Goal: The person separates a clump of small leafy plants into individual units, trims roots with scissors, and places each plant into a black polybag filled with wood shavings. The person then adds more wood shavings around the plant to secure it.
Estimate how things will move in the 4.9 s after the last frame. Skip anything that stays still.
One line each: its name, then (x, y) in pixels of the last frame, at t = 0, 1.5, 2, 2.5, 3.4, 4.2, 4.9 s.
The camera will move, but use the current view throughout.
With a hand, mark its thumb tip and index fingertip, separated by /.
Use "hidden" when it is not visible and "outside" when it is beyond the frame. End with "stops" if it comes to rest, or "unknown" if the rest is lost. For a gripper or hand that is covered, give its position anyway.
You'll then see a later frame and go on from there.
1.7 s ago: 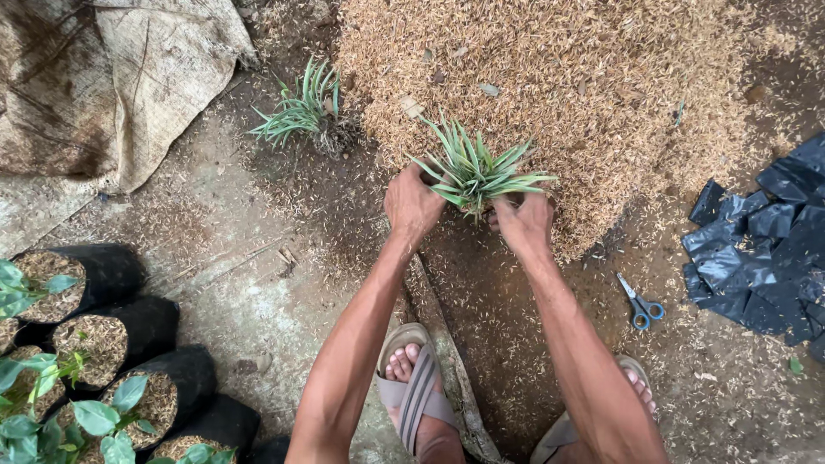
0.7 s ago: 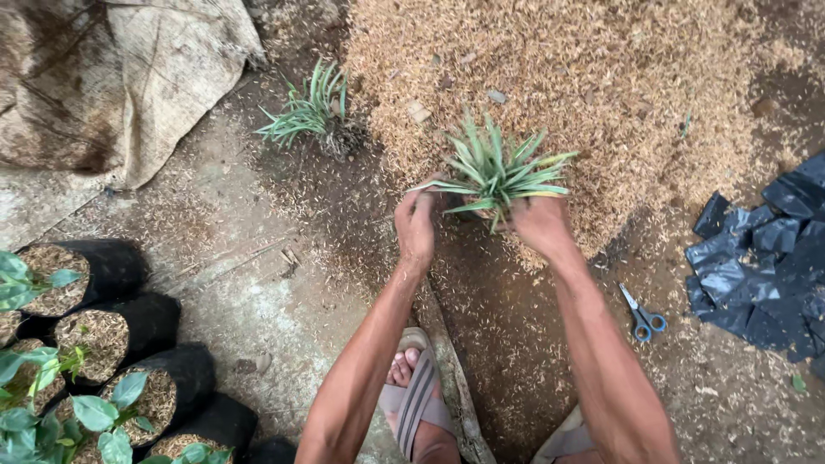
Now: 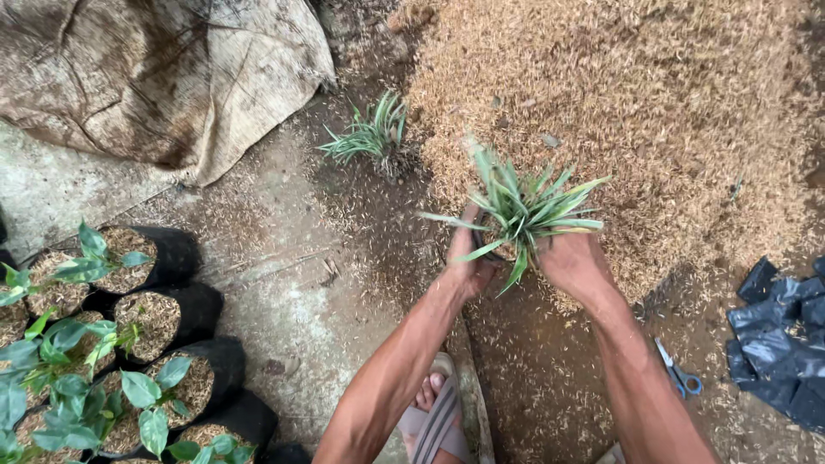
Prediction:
striped leafy plant in black polybag: (516, 229) outside outside outside outside stops
black polybag: hidden hidden hidden hidden hidden (782, 336) (741, 407)
left hand: (474, 206)/(499, 211) (420, 195)/(385, 179) (422, 196)/(389, 181) (422, 195)/(390, 179) (395, 165)/(360, 161) (399, 212)/(382, 200) (459, 193)/(443, 151)
right hand: (538, 226)/(535, 239) outside outside outside (666, 370)/(643, 345) (765, 341)/(786, 333) (734, 405)/(748, 403)

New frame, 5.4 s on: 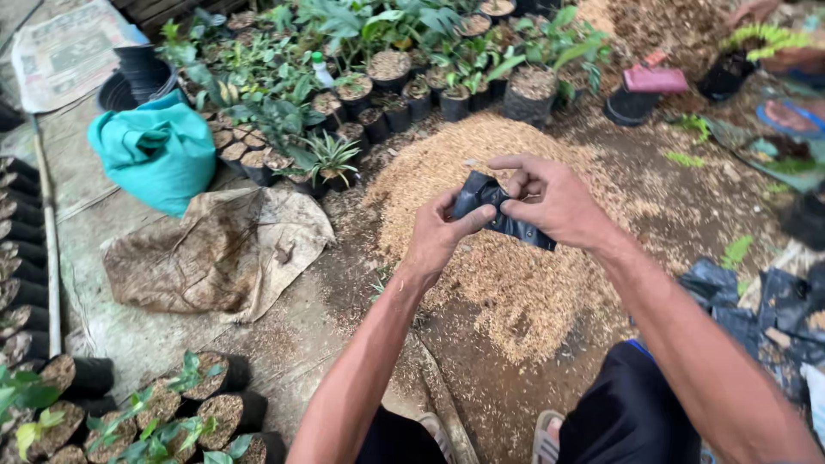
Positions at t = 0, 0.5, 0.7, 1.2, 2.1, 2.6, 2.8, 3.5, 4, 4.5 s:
black polybag: (500, 210) (462, 207) (477, 208) (496, 206) (486, 215) (485, 214) (480, 203) (483, 205) (483, 201) (494, 187)
left hand: (490, 214)/(485, 193) (433, 199)/(436, 194) (439, 204)/(433, 196) (500, 226)/(487, 209) (469, 212)/(477, 210) (465, 211)/(467, 207) (466, 206)/(465, 199) (455, 217)/(446, 199) (459, 190)/(455, 186) (476, 201)/(476, 176)
right hand: (507, 211)/(491, 163) (491, 222)/(489, 213) (502, 209)/(501, 210) (491, 210)/(501, 222) (494, 207)/(495, 211) (499, 214)/(500, 206) (493, 207)/(491, 204) (512, 201)/(515, 183) (500, 206)/(504, 180) (496, 215)/(491, 214)

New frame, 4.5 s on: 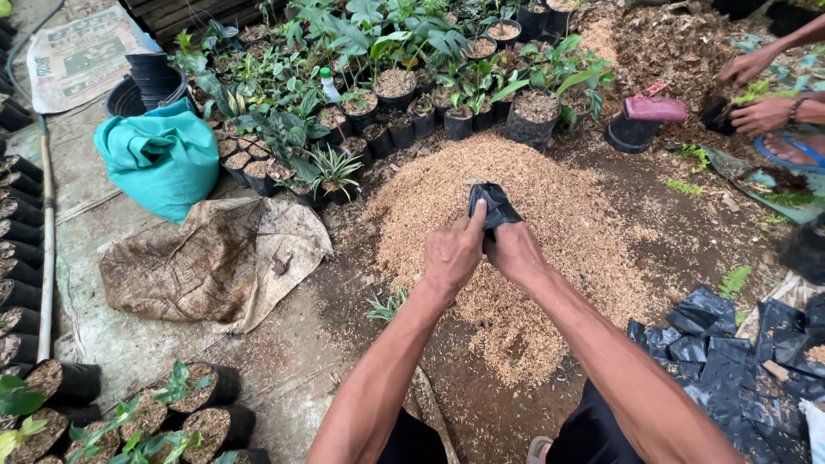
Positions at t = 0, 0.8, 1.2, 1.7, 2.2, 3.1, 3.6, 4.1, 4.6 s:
black polybag: (494, 209) (518, 187) (519, 194) (533, 193) (539, 187) (454, 207) (396, 343) (450, 358) (479, 332)
left hand: (475, 222)/(476, 197) (487, 216)/(483, 182) (478, 216)/(473, 168) (492, 226)/(484, 174) (497, 220)/(490, 171) (426, 199)/(429, 182) (373, 321)/(373, 323) (430, 341)/(432, 340) (461, 327)/(456, 320)
right hand: (495, 236)/(490, 235) (506, 179)/(505, 174) (506, 175)/(508, 175) (511, 172)/(511, 171) (506, 181)/(512, 173) (511, 264)/(496, 253) (485, 409)/(462, 385) (500, 351)/(490, 330) (498, 291)/(473, 280)

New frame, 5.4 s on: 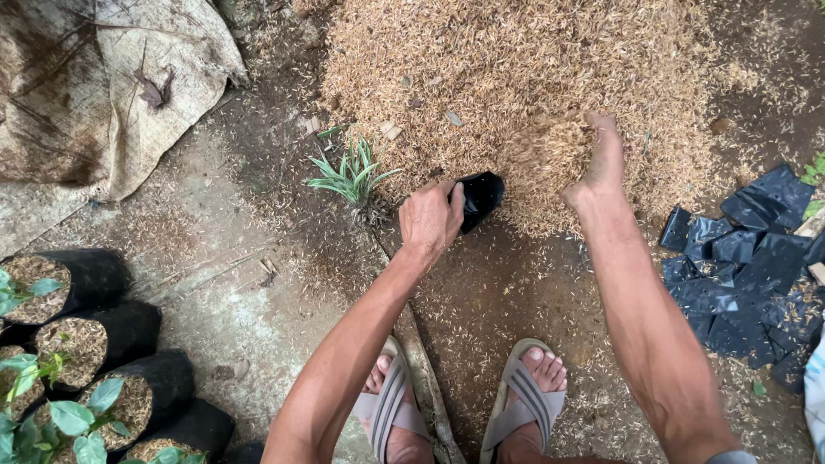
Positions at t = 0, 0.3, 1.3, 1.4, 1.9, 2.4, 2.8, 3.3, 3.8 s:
black polybag: (478, 198) (482, 198) (472, 201) (472, 202) (468, 209) (476, 203) (478, 201) (474, 202) (463, 213)
left hand: (455, 187)/(452, 196) (458, 181)/(457, 200) (446, 184)/(453, 175) (446, 186)/(455, 174) (441, 205)/(433, 182) (451, 186)/(452, 179) (448, 181)/(452, 175) (443, 190)/(448, 179) (448, 202)/(451, 192)
right hand: (584, 123)/(594, 125) (567, 121)/(540, 128) (506, 169)/(508, 162) (507, 169)/(517, 144) (535, 158)/(551, 146) (501, 145)/(493, 151) (501, 167)/(497, 158) (505, 196)/(502, 187) (475, 213)/(477, 214)

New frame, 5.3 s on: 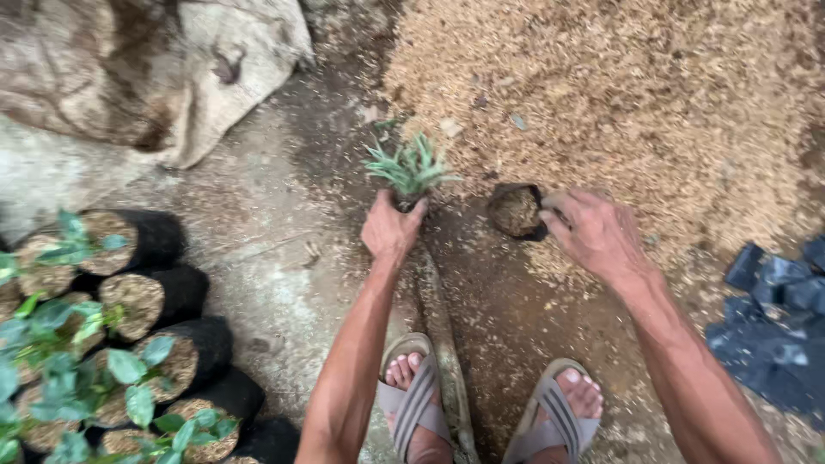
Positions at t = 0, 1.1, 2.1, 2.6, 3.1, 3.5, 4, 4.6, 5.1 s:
small spider plant with roots: (409, 174) (532, 111) (526, 129) (525, 147) (532, 170) (529, 169) (517, 179) (514, 193) (520, 196)
left hand: (424, 202)/(394, 196) (556, 162)/(535, 127) (540, 174)/(528, 169) (554, 182)/(560, 167) (555, 181)/(542, 156) (551, 173)/(543, 162) (532, 187)/(530, 188) (520, 204)/(519, 199) (512, 201)/(512, 195)
right hand: (549, 216)/(549, 204) (574, 165)/(584, 127) (598, 171)/(595, 138) (546, 204)/(543, 168) (543, 212)/(537, 172) (545, 221)/(554, 163) (529, 224)/(544, 216) (519, 221)/(520, 203) (526, 216)/(523, 191)

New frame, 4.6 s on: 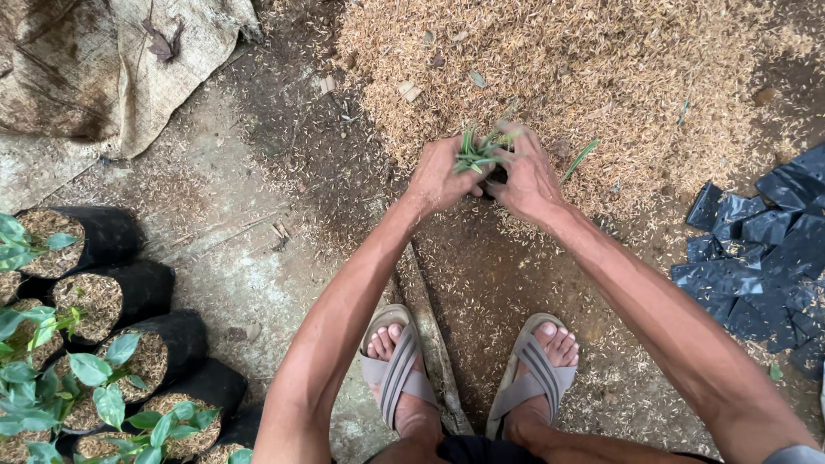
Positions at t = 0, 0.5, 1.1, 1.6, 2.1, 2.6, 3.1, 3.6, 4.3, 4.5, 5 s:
small spider plant with roots: (480, 155) (485, 157) (483, 153) (485, 154) (482, 142) (473, 134) (493, 149) (504, 190) (524, 217) (527, 216) (506, 185)
left hand: (486, 165)/(486, 161) (479, 165)/(479, 159) (474, 166)/(476, 141) (482, 158)/(486, 142) (480, 157)/(486, 137) (481, 149)/(474, 144) (474, 167)/(484, 147) (473, 194)/(499, 172) (493, 203)/(507, 188) (495, 204)/(507, 192) (489, 185)/(502, 174)
right hand: (488, 184)/(487, 166) (494, 178)/(488, 152) (597, 184)/(591, 182) (573, 173)/(599, 123) (554, 140)/(558, 117) (516, 157)/(512, 134) (532, 140)/(532, 137) (537, 148)/(536, 113) (479, 171)/(474, 150) (476, 162)/(477, 154) (500, 118)/(500, 124)

